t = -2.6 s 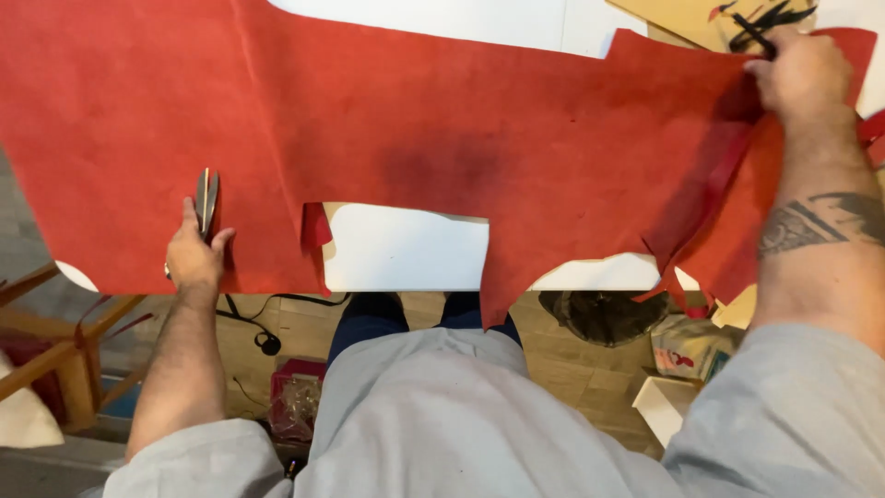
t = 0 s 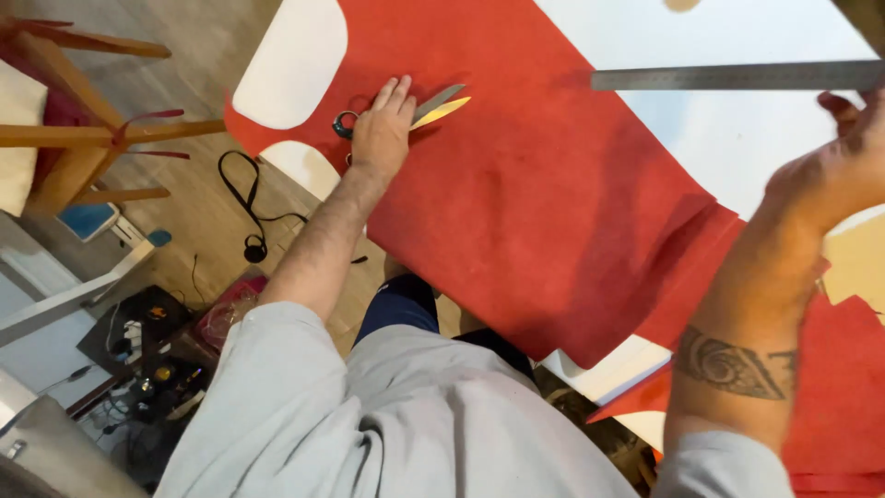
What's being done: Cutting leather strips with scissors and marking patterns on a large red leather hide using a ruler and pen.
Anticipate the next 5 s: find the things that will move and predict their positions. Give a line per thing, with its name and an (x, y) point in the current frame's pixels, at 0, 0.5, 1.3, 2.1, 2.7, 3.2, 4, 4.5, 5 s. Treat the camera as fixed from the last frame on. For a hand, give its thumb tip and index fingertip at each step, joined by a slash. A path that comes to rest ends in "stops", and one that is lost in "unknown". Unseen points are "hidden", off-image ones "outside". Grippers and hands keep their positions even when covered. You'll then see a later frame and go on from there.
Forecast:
large red leather hide: (553, 208) (497, 138) (497, 138) (428, 88) (440, 112) stops
black-handled metal scissors: (412, 118) (380, 139) outside outside stops
steel ruler: (740, 77) (477, 25) outside outside outside outside outside outside outside
black pen: hidden (542, 95) (554, 94) (565, 127) (563, 119) (561, 112) (554, 76) (554, 67) (557, 68)
left hand: (402, 120)/(413, 102) (369, 133)/(381, 123) outside outside (407, 20)/outside outside outside outside outside
right hand: (850, 68)/(862, 69) (504, 63)/(510, 84) (552, 97)/(559, 104) (549, 120)/(559, 117) (561, 100)/(558, 116) (557, 91)/(553, 108) (539, 60)/(539, 76) (543, 49)/(540, 69) (545, 52)/(542, 67)

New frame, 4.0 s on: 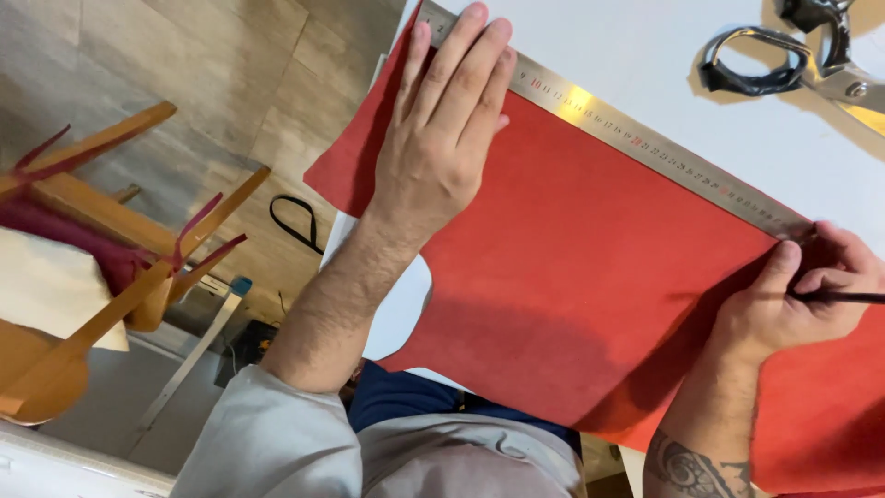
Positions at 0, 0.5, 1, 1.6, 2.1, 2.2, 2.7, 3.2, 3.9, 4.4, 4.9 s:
steel ruler: (615, 127) (628, 106) (639, 103) (640, 103) (619, 116) (616, 124) (610, 120) (611, 121) (632, 103) (624, 133) (690, 179)
black pen: (843, 297) (850, 292) (857, 293) (860, 294) (839, 293) (838, 297) (837, 295) (837, 294) (865, 295) (861, 300) (850, 310)
left hand: (504, 91)/(511, 56) (523, 95)/(518, 48) (526, 96)/(521, 42) (526, 97)/(524, 42) (534, 127)/(501, 69) (538, 131)/(496, 68) (532, 123)/(494, 65) (519, 118)/(495, 66) (529, 118)/(507, 59) (627, 90)/(624, 99) (619, 183)/(620, 180)
right hand: (798, 244)/(802, 281) (815, 238)/(809, 279) (816, 240)/(816, 279) (817, 243)/(820, 280) (799, 252)/(814, 264) (799, 257)/(809, 274) (798, 257)/(806, 285) (799, 256)/(819, 257) (816, 242)/(818, 282) (815, 249)/(820, 288) (813, 267)/(818, 306)

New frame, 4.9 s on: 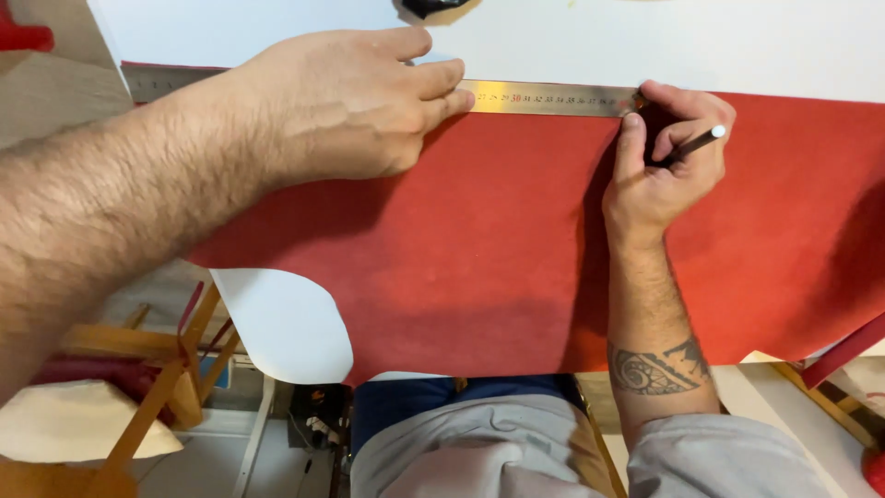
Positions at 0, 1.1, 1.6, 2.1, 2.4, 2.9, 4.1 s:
steel ruler: (415, 94) (451, 102) (450, 104) (468, 102) (465, 98) (464, 100) hidden
black pen: (689, 147) (739, 161) (690, 169) (674, 141) (618, 157) (556, 165) (501, 147)
left hand: (399, 124)/(409, 121) (391, 102)/(421, 92) (404, 106)/(428, 93) (441, 118)/(486, 87) (460, 110)/(493, 93) (465, 115)/(487, 101) unknown
right hand: (642, 120)/(655, 157) (712, 127)/(677, 133) (654, 129)/(633, 143) (632, 128)/(606, 118) (576, 131)/(577, 130) (516, 140)/(519, 142) (451, 131)/(461, 122)

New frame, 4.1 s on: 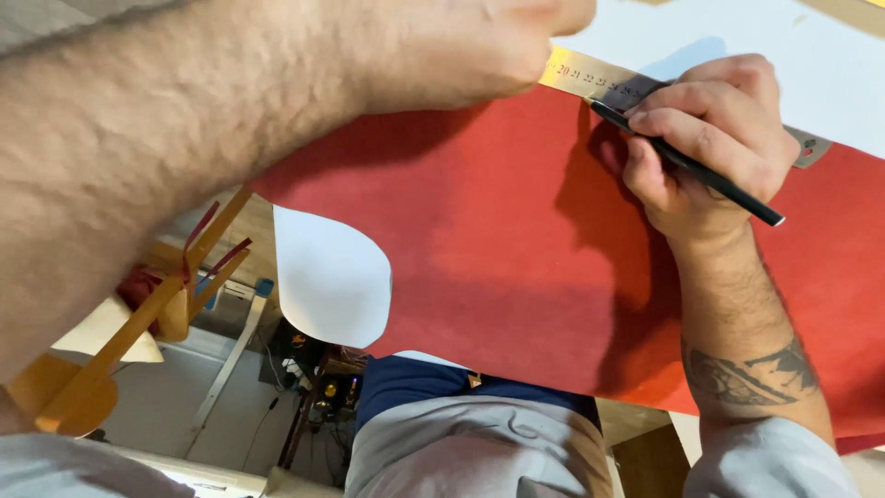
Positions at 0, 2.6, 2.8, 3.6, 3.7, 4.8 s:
large red leather hide: (567, 242) (567, 242) (567, 242) (567, 242) (567, 242) (631, 235)
black pen: (684, 162) (392, 67) (390, 66) (817, 252) (855, 233) hidden
right hand: (635, 129)/(637, 120) (304, 13)/outside (310, 19)/(328, 2) (757, 237)/(776, 225) (802, 217)/(839, 199) unknown

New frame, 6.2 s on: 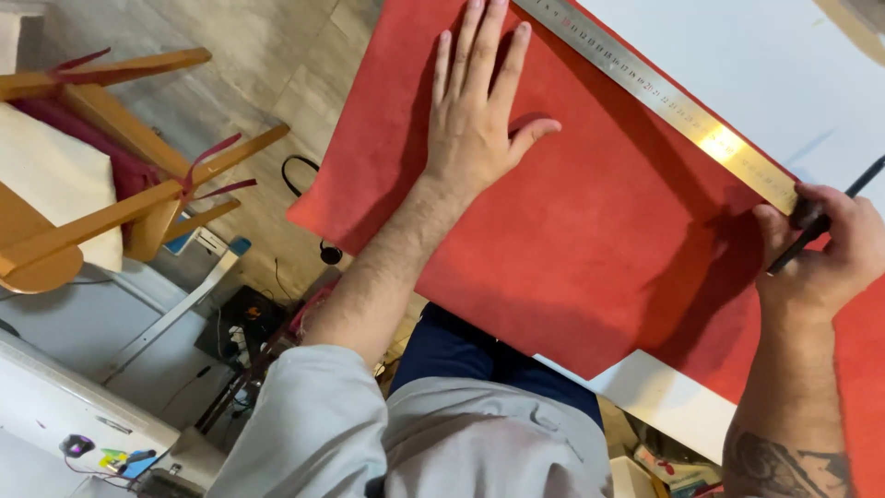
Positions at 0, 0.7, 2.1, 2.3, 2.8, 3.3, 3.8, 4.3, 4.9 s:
steel ruler: (647, 89) (653, 64) (647, 74) (640, 60) (627, 59) stops
black pen: (827, 216) (820, 181) (849, 201) (841, 199) (797, 219) stops
left hand: (567, 122)/(524, 24) (581, 110)/(538, 7) (576, 109)/outside (547, 78)/outside (493, 35)/outside (506, 32)/outside (522, 42)/outside (544, 67)/outside (553, 63)/outside
right hand: (763, 196)/(803, 193) (793, 166)/(797, 169) (829, 183)/(824, 184) (820, 181)/(816, 182) (798, 188)/(808, 184) stops

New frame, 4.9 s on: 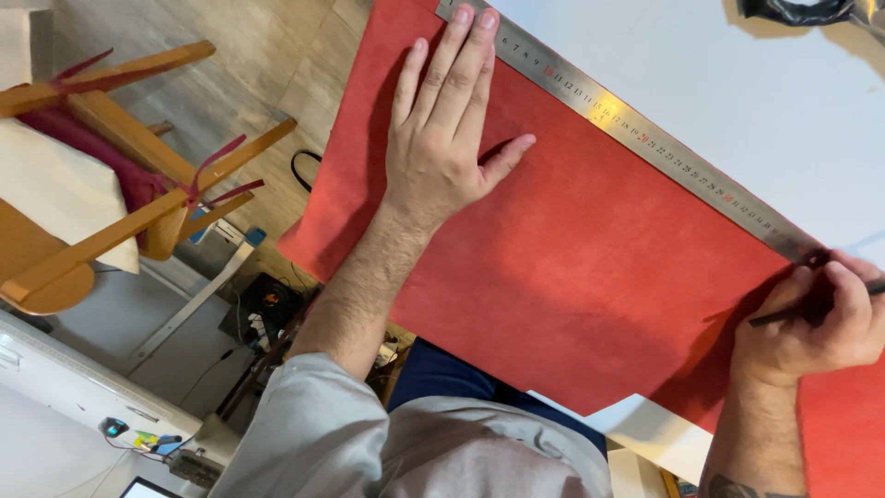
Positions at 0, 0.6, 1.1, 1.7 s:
steel ruler: (626, 125) (629, 127) (644, 132) (651, 157)
black pen: (819, 304) (849, 294) (877, 294) (874, 310)
left hand: (536, 134)/(496, 35) (533, 105)/(516, 39) (529, 41)/(495, 47) (570, 79)/(673, 162)
right hand: (824, 264)/(833, 266) (826, 269)/(837, 265) (848, 267)/(850, 271) (843, 283)/(848, 286)

